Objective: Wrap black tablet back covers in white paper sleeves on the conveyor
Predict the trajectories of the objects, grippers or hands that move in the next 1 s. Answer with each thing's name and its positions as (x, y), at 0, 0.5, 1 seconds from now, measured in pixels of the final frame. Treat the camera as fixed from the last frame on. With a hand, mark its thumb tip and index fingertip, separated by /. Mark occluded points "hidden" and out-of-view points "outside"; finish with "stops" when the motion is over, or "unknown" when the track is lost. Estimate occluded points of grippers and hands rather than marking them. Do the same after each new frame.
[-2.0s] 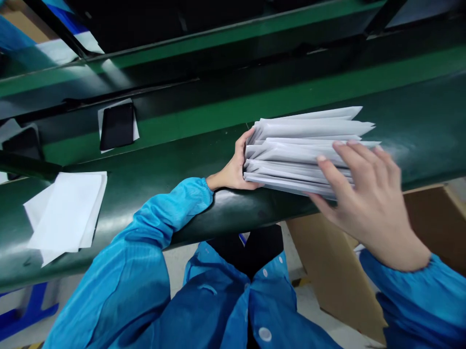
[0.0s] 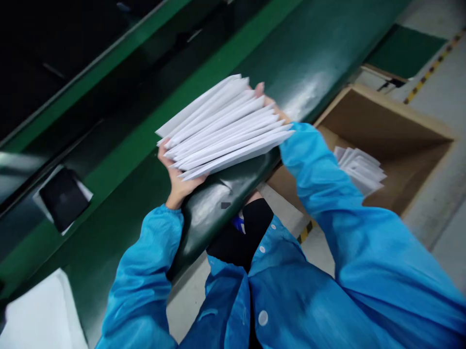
stack of white sleeved covers: (222, 129) (230, 144) (335, 215)
right hand: (236, 91)/(225, 102) (274, 186)/(255, 129) (341, 228)/(335, 223)

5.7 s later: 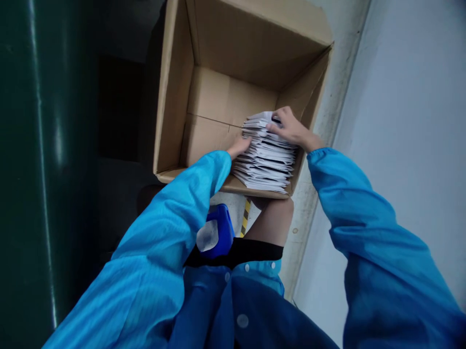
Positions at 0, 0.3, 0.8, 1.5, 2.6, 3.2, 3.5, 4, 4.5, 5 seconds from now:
stack of white sleeved covers: (267, 161) (266, 159) (259, 178) stops
left hand: (258, 137)/(254, 139) (247, 180)/(251, 170) outside outside outside outside outside outside outside outside
right hand: (263, 125)/(268, 117) (269, 105)/(277, 101) (229, 214)/(226, 199) (187, 266)/(197, 243) outside outside/(109, 312) outside/(114, 312) outside/(126, 319) outside outside

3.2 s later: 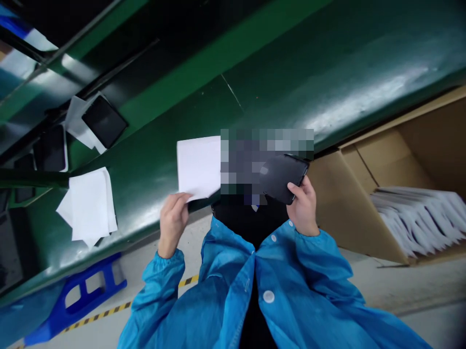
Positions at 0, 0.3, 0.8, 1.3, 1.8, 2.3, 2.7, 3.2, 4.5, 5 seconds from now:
black tablet back cover: (271, 173) (288, 176) (293, 186) (293, 195) (302, 199) (289, 204) (269, 205) hidden hidden hidden
white paper sleeve: (204, 167) (165, 165) (189, 171) (199, 174) (202, 174) (201, 175) (211, 163) (241, 179) hidden (321, 98)
black tablet back cover: (104, 121) (104, 121) (104, 121) (104, 121) (104, 121) (104, 121) (104, 121) (104, 121) (143, 101) (169, 126)
white paper sleeve: (97, 133) (97, 133) (97, 133) (97, 133) (97, 133) (97, 133) (97, 133) (97, 133) (141, 103) (161, 125)
left hand: (182, 202)/(193, 196) (176, 189)/(172, 196) (203, 184)/(199, 190) (224, 182)/(220, 189) (236, 185)/(227, 193) (231, 178)/(226, 187) (239, 185)/(233, 195) (271, 211)/(262, 214) (137, 109)/(131, 111) unknown
right hand: (287, 181)/(289, 172) (300, 186)/(301, 174) (300, 194)/(302, 184) (301, 205)/(310, 195) (312, 212)/(325, 201) (297, 220)/(308, 208) (281, 217)/(289, 203) (258, 213)/(262, 203) unknown

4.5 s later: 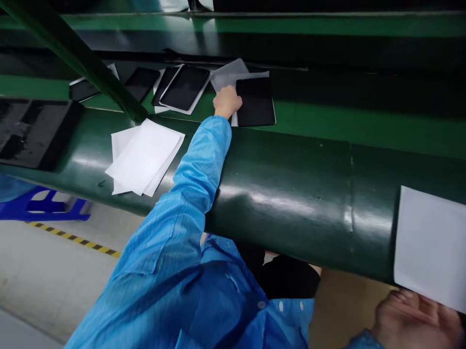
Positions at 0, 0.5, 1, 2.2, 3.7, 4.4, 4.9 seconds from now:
black tablet back cover: (256, 101) (276, 142) (333, 255) (393, 299) (433, 335) (407, 321) (381, 319)
white paper sleeve: (249, 99) (265, 134) (306, 221) (295, 228) (273, 219) (271, 218) (276, 216)

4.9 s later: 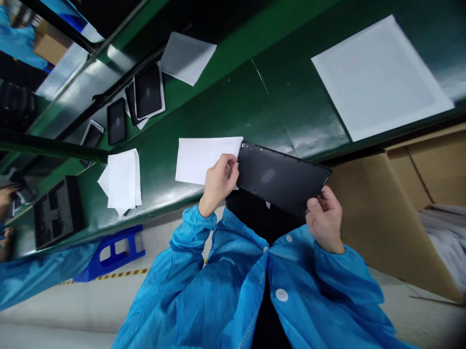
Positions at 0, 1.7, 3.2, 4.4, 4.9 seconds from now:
white paper sleeve: (208, 161) (386, 89) stops
black tablet back cover: (148, 90) (155, 77) (206, 155) (273, 139) (309, 161)
white paper sleeve: (150, 92) (159, 81) (215, 155) (230, 145) (233, 144)
left hand: (235, 165)/(235, 165) (168, 111)/(169, 105) (228, 185)/(230, 187) (242, 180)/(243, 184) (250, 180)/(245, 183)

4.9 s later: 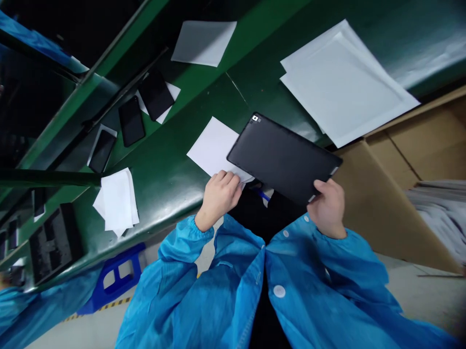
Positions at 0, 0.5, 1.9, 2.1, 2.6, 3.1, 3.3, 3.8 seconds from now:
black tablet back cover: (284, 160) (310, 183) hidden hidden hidden hidden hidden hidden
white paper sleeve: (218, 152) (223, 153) (252, 161) (261, 162) (355, 96) (333, 104) stops
white paper sleeve: (203, 43) (203, 43) (203, 43) (203, 43) (203, 43) outside (172, 70) (109, 206)
left hand: (241, 184)/(237, 187) (238, 176)/(233, 186) (251, 193)/(264, 197) (235, 176)/(244, 175) (227, 79)/(233, 70) (241, 33)/(249, 38) (171, 117)/(177, 115) (122, 228)/(123, 232)
right hand: (311, 179)/(312, 186) (328, 213)/(325, 222) (259, 191)/(264, 199) (273, 185)/(277, 192) (357, 119)/(362, 132) (341, 147)/(341, 151) (310, 164)/(334, 150) (253, 169)/(262, 165)

